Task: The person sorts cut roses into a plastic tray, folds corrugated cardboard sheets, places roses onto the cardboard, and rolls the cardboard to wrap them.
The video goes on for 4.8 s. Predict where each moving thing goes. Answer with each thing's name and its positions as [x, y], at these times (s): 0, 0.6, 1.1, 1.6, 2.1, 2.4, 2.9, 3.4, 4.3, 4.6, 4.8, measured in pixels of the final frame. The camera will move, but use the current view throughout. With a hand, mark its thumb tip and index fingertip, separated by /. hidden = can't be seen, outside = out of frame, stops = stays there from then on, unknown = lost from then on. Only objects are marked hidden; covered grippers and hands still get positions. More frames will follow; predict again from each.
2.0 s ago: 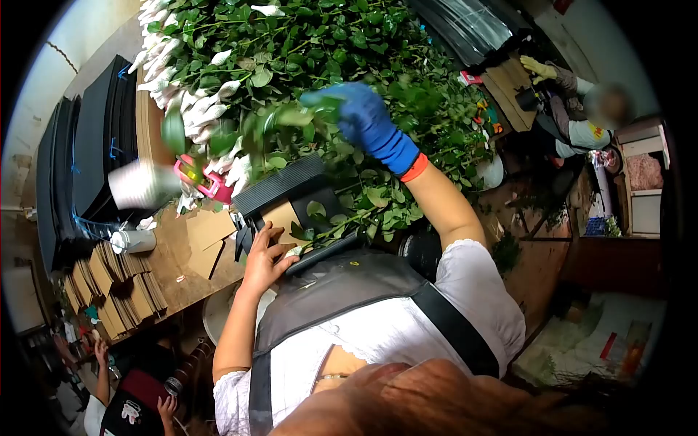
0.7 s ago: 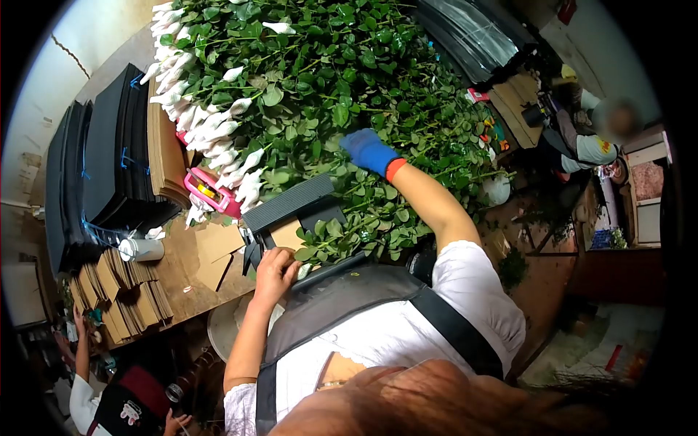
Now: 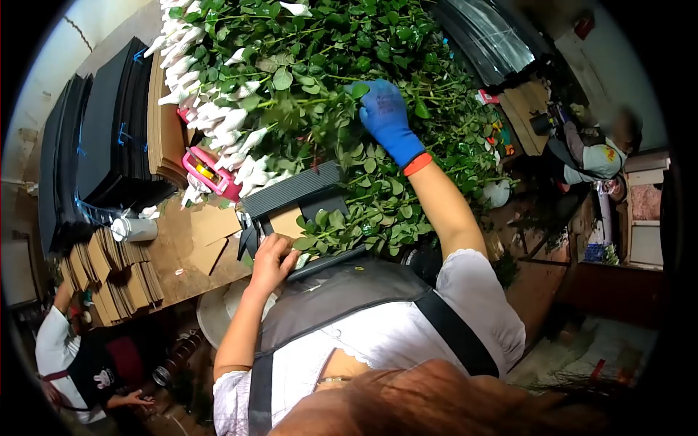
long-stemmed pale rose: [344, 93] [277, 40] [309, 63] hidden hidden hidden hidden hidden hidden hidden hidden
long-stemmed pale rose: hidden hidden hidden hidden [331, 58] [339, 105] hidden hidden hidden [357, 144] [357, 144]
long-stemmed pale rose: hidden hidden hidden hidden hidden hidden hidden [322, 103] [318, 113] [362, 193] [371, 201]
left hand: [297, 253]/[292, 246] [296, 253]/[291, 247] [297, 253]/[291, 245] [297, 254]/[291, 246] [297, 254]/[291, 246] [296, 254]/[291, 245] [297, 254]/[292, 246] [296, 255]/[291, 247] [295, 253]/[290, 246] [296, 251]/[271, 218] [299, 252]/[283, 224]
right hand: [364, 104]/[354, 88] [358, 42]/outside [376, 161]/[382, 155] [384, 147]/[383, 139] [355, 64]/[358, 61] [369, 109]/[375, 102] [351, 110]/[350, 98] [325, 118]/[318, 104] [346, 119]/[325, 103] [385, 188]/[370, 181] [386, 195]/[379, 186]

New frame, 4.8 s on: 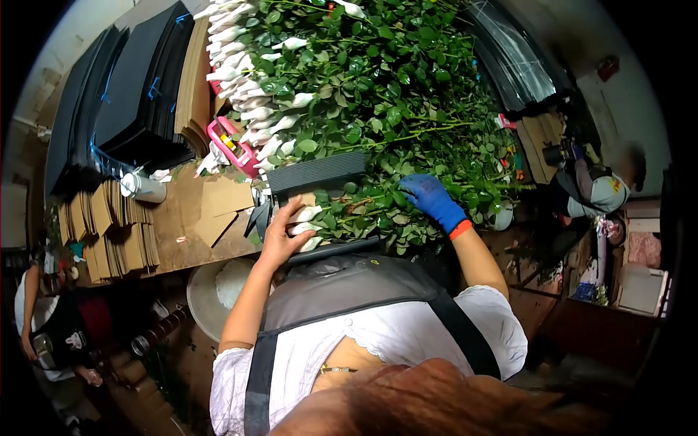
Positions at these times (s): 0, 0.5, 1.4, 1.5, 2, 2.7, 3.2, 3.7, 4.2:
long-stemmed pale rose: [387, 141] [374, 124] hidden hidden hidden hidden hidden hidden hidden
long-stemmed pale rose: hidden hidden hidden [366, 38] [397, 60] [382, 80] stops
long-stemmed pale rose: hidden hidden hidden hidden hidden hidden [375, 130] [399, 166] [388, 190]
left hand: [314, 233]/[304, 203] [310, 224]/[308, 211] stops
right hand: [404, 194]/[399, 184] [386, 126]/[380, 116] [359, 35]/[363, 24] [363, 34]/[366, 25] [401, 60]/[397, 58] [367, 65]/[367, 43] [379, 133]/[376, 125] [417, 162]/[404, 159] [408, 178]/[403, 167]

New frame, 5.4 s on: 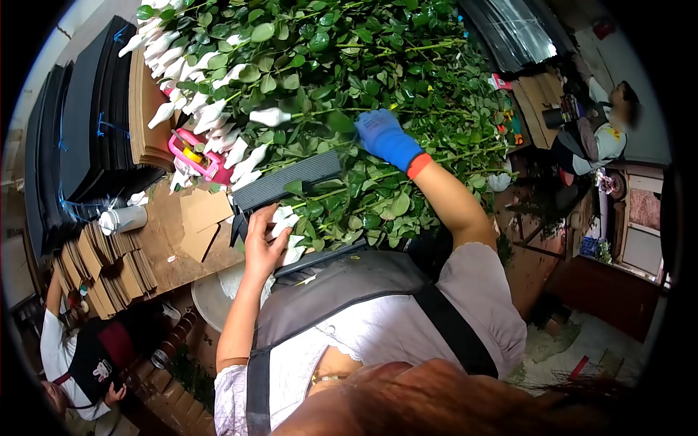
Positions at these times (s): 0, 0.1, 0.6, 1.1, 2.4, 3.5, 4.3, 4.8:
long-stemmed pale rose: hidden hidden [368, 119] [344, 112] [306, 269] [306, 241] [310, 236] [299, 245]
white foam bud sleeves: hidden hidden hidden hidden [255, 249] [233, 254] [231, 273] [225, 282]
left hand: [289, 231]/[277, 207] [289, 231]/[276, 207] [289, 231]/[276, 207] [287, 231]/[274, 209] [285, 234]/[269, 210] [263, 216]/[262, 223] [238, 239]/[238, 244] [240, 244]/[239, 251]
right hand: [362, 137]/[363, 130] [365, 132]/[363, 121] [384, 105]/[372, 97] [386, 96]/[374, 80] [366, 196]/[352, 175] [299, 210]/[303, 191] [299, 217]/[296, 196] [299, 237]/[298, 197]

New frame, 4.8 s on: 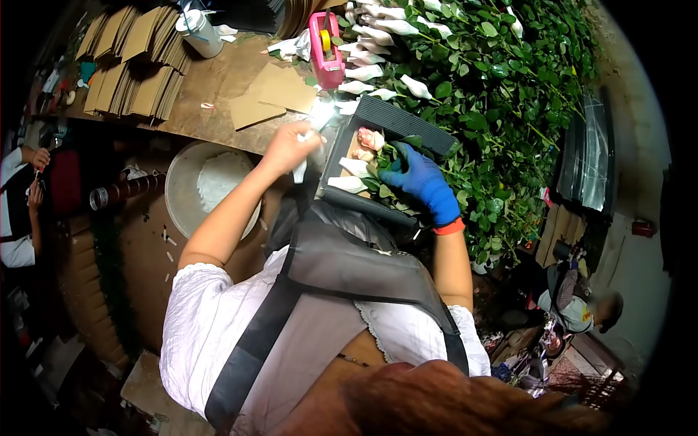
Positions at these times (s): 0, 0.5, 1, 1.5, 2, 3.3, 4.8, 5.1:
white foam bud sleeves: [302, 156] [318, 178] [312, 190] [246, 182] [227, 189] hidden hidden hidden
left hand: [322, 139]/[314, 144] [343, 156]/[336, 166] [343, 185]/[329, 182] [245, 177]/[238, 182] [331, 179]/[349, 137] [361, 177]/[359, 143] [367, 153]/[359, 142] [367, 153]/[360, 140]
right hand: [381, 176]/[394, 147] [382, 175]/[396, 144] [372, 195]/[381, 187] [372, 192]/[379, 187] [371, 193]/[380, 188] [379, 168]/[388, 161] [392, 161]/[392, 138] [383, 161]/[380, 135]

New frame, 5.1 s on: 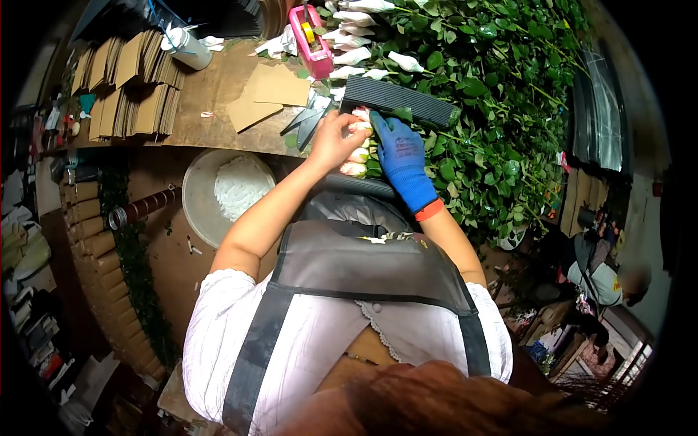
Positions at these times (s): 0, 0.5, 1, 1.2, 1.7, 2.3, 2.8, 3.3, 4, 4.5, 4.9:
black corrugated wrapping sheet: [386, 137] [386, 137] [386, 137] [386, 137] [388, 146] [381, 146] [378, 141] stops
small brown cardboard piece: [281, 86] [284, 87] [357, 140] [369, 146] [372, 144] [379, 128] [367, 118] hidden hidden hidden hidden
black and metal stapler: [306, 119] [306, 119] [306, 119] [306, 119] [306, 119] [306, 119] [306, 119] [306, 119] [314, 129] [326, 147] [302, 172]
left hand: [365, 134]/[357, 123] [283, 100]/[284, 83] [341, 135]/[340, 136] [345, 130]/[343, 118] [363, 171]/[373, 125] [372, 133]/[374, 121] [358, 172]/[378, 154] [360, 176]/[371, 164] [304, 150]/[308, 124] [310, 165]/[309, 149] [286, 168]/[287, 160]
right hand: [383, 140]/[375, 114] [398, 151]/[399, 127] [377, 152]/[376, 139] [385, 143]/[383, 143] [401, 215]/[409, 222] [389, 145]/[392, 135] [403, 100]/[409, 74] [390, 153]/[376, 139] [391, 171]/[377, 139] stops

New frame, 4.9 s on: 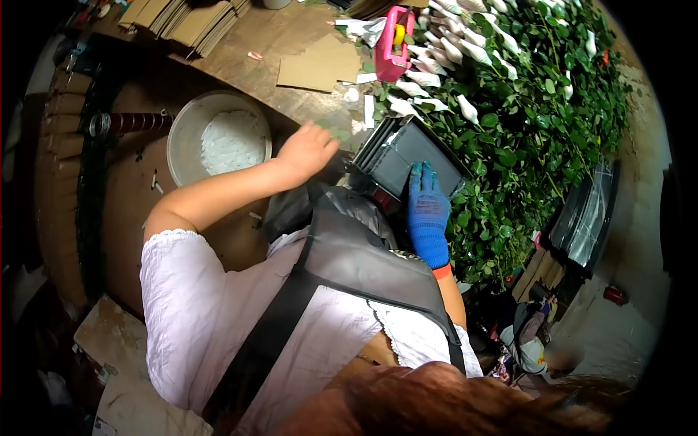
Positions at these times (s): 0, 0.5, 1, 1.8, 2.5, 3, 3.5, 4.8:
black corrugated wrapping sheet: [408, 162] [411, 162] [413, 161] [434, 173] [442, 184] [438, 183] [437, 183] [433, 177]
black and metal stapler: [342, 162] [352, 168] [366, 140] [352, 106] [471, 210] [428, 217] [425, 213] [359, 111]
left hand: [326, 150]/[331, 144] [344, 156]/[347, 149] [352, 137]/[353, 134] [345, 103]/[361, 89] [419, 204]/[457, 176] [421, 202]/[448, 181] [421, 201]/[449, 181] [405, 44]/[398, 53]
right hand: [420, 194]/[420, 163] [420, 194]/[421, 164] [419, 195]/[421, 165] [404, 201]/[425, 170] [464, 222]/[477, 214] [431, 246]/[449, 235] [431, 238]/[448, 230] [442, 226]/[452, 212]

